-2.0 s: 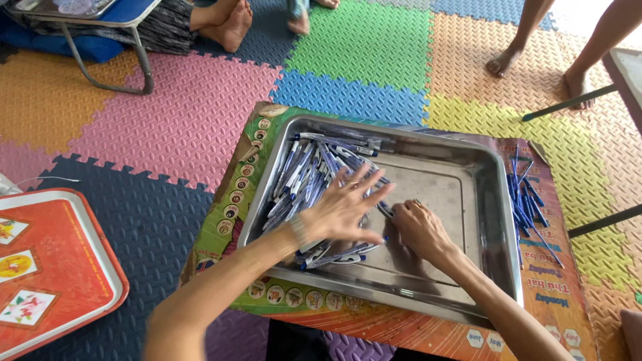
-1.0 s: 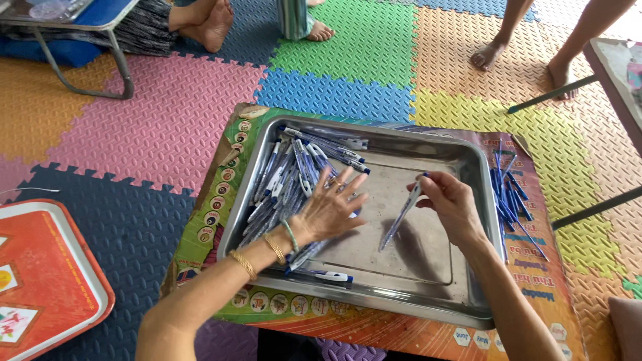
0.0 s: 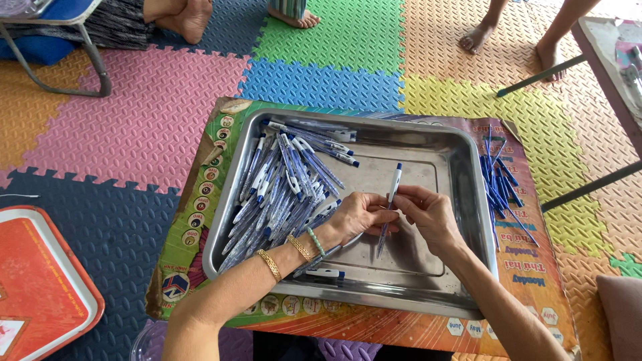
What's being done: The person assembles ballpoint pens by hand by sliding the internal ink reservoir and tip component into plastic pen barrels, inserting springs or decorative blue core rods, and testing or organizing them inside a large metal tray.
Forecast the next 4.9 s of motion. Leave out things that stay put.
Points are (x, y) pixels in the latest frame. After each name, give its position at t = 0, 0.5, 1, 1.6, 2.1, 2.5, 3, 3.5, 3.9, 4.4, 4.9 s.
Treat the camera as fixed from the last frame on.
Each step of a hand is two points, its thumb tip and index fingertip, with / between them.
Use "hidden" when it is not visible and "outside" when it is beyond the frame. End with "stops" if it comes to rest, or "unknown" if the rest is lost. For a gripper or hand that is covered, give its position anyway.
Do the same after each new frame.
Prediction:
clear pen with white clip: (388, 211) (389, 217) (383, 218) (384, 219) (385, 221) (393, 227) (388, 231) (398, 241) (399, 234) (402, 234) (405, 235)
thin blue ink refill: (518, 220) (518, 220) (518, 220) (518, 220) (518, 220) (518, 220) (518, 220) (518, 216) (536, 225) (455, 214) (449, 218)
left hand: (398, 217)/(398, 209) (400, 222)/(403, 208) (391, 201)/(395, 209) (393, 201)/(393, 209) (395, 206)/(395, 211) (402, 210)/(398, 196) (396, 187)/(396, 188) (401, 201)/(401, 201) (399, 200)/(408, 196) (403, 198)/(410, 197) (404, 199)/(411, 198)
right hand: (397, 199)/(397, 189) (410, 196)/(408, 188) (406, 197)/(401, 190) (399, 208)/(399, 190) (397, 210)/(395, 192) (396, 215)/(393, 190) (397, 218)/(404, 183) (518, 227)/(531, 229) (533, 233)/(534, 222) (413, 218)/(422, 212) (412, 220)/(419, 216)

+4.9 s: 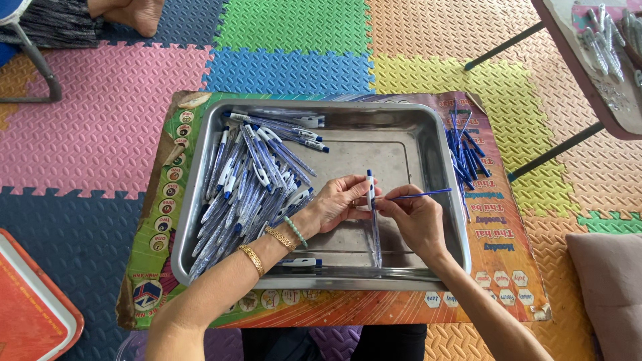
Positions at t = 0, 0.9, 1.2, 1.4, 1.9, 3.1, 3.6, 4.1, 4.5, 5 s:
thin blue ink refill: (414, 196) (408, 204) (411, 206) (412, 205) (404, 210) (395, 151) (410, 137) (408, 144) (408, 150) (412, 146)
blue pen plunger: hidden hidden hidden hidden hidden (385, 173) (397, 165) (396, 174) (394, 179) (398, 174)
left hand: (370, 181)/(377, 180) (369, 185)/(372, 180) (369, 183)/(372, 178) (369, 183)/(372, 177) (370, 185)/(370, 180) (382, 173)/(382, 178) (390, 200)/(396, 187) (389, 202)/(398, 178) (390, 210)/(395, 183) (385, 202)/(399, 183)
right hand: (379, 202)/(386, 197) (379, 207)/(385, 204) (380, 208)/(385, 205) (380, 207)/(384, 204) (377, 209)/(383, 206) (388, 163)/(392, 183) (406, 145)/(399, 160) (398, 153)/(391, 166) (392, 159)/(393, 174) (401, 159)/(393, 169)

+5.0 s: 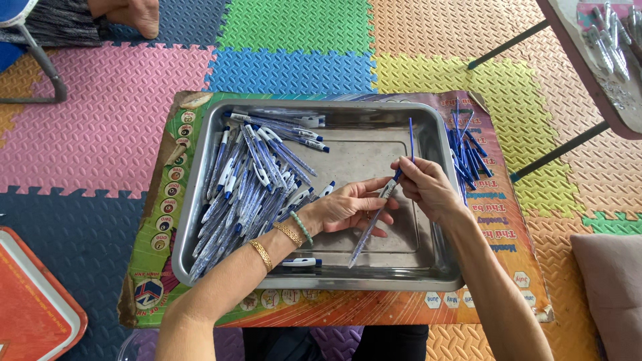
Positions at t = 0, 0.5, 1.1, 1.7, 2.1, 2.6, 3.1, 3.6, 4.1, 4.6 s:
clear pen with white clip: (372, 222) (371, 224) (367, 221) (388, 210) (411, 191) (446, 195) (478, 206) (421, 238) (409, 228) (409, 228)
thin blue ink refill: (412, 145) (402, 155) (417, 153) (424, 226) (446, 208) (493, 218) (549, 212) (440, 185) (393, 206) (436, 203)
blue pen plunger: (398, 173) (400, 182) (401, 190) (386, 188) (376, 187) (364, 185) (365, 187) (360, 197) (360, 198) (370, 199)
thin blue ink refill: hidden hidden hidden hidden (386, 193) (390, 196) (393, 191) (392, 184) (388, 195) (394, 219)
left hand: (385, 201)/(399, 182) (389, 207)/(395, 183) (379, 193)/(379, 174) (378, 182)/(373, 181) (373, 182)/(374, 182) (370, 205)/(373, 197) (366, 202)/(361, 199) (361, 186)/(360, 186) (370, 181)/(370, 181) (381, 197)/(392, 188)
right hand: (401, 158)/(393, 168) (382, 168)/(388, 180) (398, 168)/(415, 167) (395, 229)/(400, 214) (433, 199)/(435, 188) (477, 200)/(481, 194) (530, 198)/(523, 201) (434, 194)/(440, 209) (403, 210)/(404, 206) (431, 214)/(429, 212)

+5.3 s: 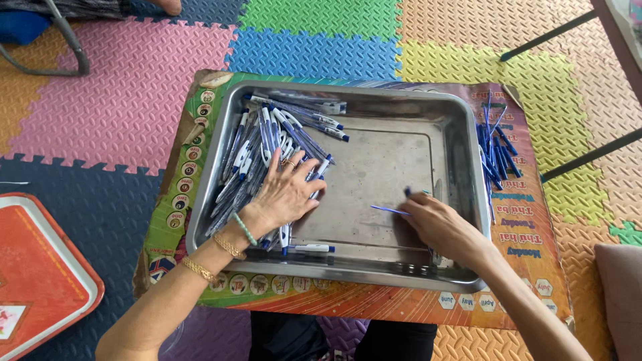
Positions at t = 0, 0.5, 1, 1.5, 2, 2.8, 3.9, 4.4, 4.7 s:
thin blue ink refill: (396, 212) (459, 194) (445, 210) (431, 212) (433, 204) (429, 204) (433, 208) (431, 216) (434, 215)
blue pen plunger: (408, 195) (416, 205) stops
clear pen with white clip: (299, 248) (309, 239) (371, 212) (369, 218) (367, 216) (370, 216) (376, 215) (376, 216) (383, 216)
left hand: (317, 200)/(322, 187) (328, 241)/(327, 236) (380, 186)/(388, 168) (376, 186)/(385, 172) (372, 181)/(380, 172) (375, 177)/(381, 169) (378, 180)/(384, 172) (385, 183)/(385, 171) (377, 164)/(379, 167)
right hand: (403, 216)/(399, 213) (441, 206)/(430, 230) (409, 208)/(405, 203) (389, 213)/(395, 207) (387, 204)/(394, 198) (389, 206)/(397, 202) stops

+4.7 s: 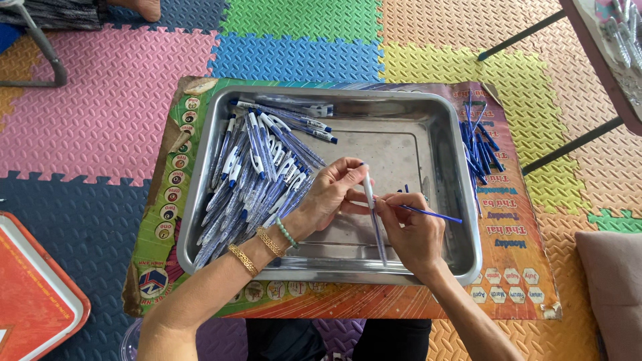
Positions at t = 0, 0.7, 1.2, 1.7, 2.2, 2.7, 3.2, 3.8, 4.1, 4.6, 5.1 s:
thin blue ink refill: (423, 212) (443, 196) (474, 204) (473, 219) (437, 207) (503, 241) (421, 180) (417, 197) (445, 194) (377, 208) (375, 199)
blue pen plunger: (406, 202) (406, 202) (406, 202) (406, 202) (414, 220) (410, 213) (408, 217) (387, 209) (389, 211) stops
clear pen with white clip: (375, 215) (395, 203) (429, 207) (450, 219) (468, 212) (513, 246) (445, 228) (443, 231) (443, 232) (443, 232) hidden
blue pen plunger: hidden (374, 154) (411, 160) (408, 187) (426, 217) stops
thin blue ink refill: hidden hidden hidden hidden (441, 202) (418, 210) (416, 216) (418, 204) (419, 223) (426, 201) (426, 201)
clear pen with white clip: hidden hidden hidden hidden hidden hidden hidden hidden hidden (312, 219) (345, 222)
left hand: (366, 164)/(369, 167) (377, 153)/(379, 158) (410, 157)/(407, 158) (408, 170)/(403, 167) (422, 211)/(433, 197) (395, 195)/(406, 198) (396, 199)/(398, 199) (394, 184)/(397, 189) (413, 191)/(429, 197) (319, 221)/(316, 218) (348, 223)/(363, 220)
right hand: (377, 206)/(388, 205) (411, 209)/(401, 205) (437, 211)/(426, 207) (453, 226)/(444, 216) (444, 218)/(446, 215) (505, 256)/(497, 244) (424, 190)/(426, 187) (430, 230)/(431, 239) (448, 227)/(450, 221) (374, 231)/(371, 230) (377, 223)/(371, 218)

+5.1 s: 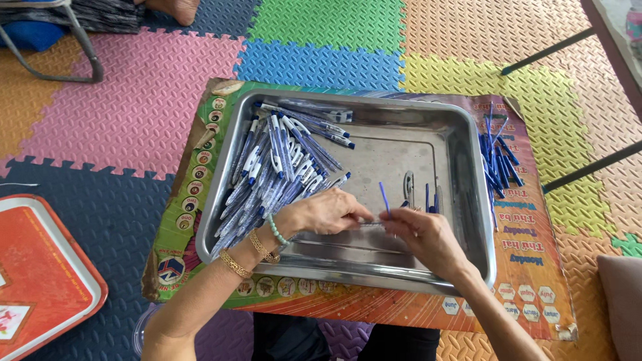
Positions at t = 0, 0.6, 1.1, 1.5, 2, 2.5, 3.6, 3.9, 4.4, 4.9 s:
thin blue ink refill: (386, 203) (421, 197) (471, 203) (460, 207) (459, 209) (458, 214) stops
clear pen with white clip: (356, 223) (369, 183) (395, 201) (396, 207) (394, 209) (395, 213) (398, 211) (397, 215) stops
left hand: (359, 224)/(374, 222) (361, 171)/(362, 150) (401, 201)/(411, 175) (402, 210)/(412, 182) (402, 215)/(409, 181) (404, 219)/(405, 186) (408, 217)/(408, 183) (407, 221)/(404, 186) (409, 221)/(408, 177) (411, 221)/(405, 178)
right hand: (388, 226)/(381, 220) (398, 222)/(397, 213) (424, 198)/(429, 192) (415, 199)/(420, 195) (414, 199)/(420, 198) (407, 202)/(421, 205) (410, 204)/(422, 207) (410, 206)/(422, 211) stops

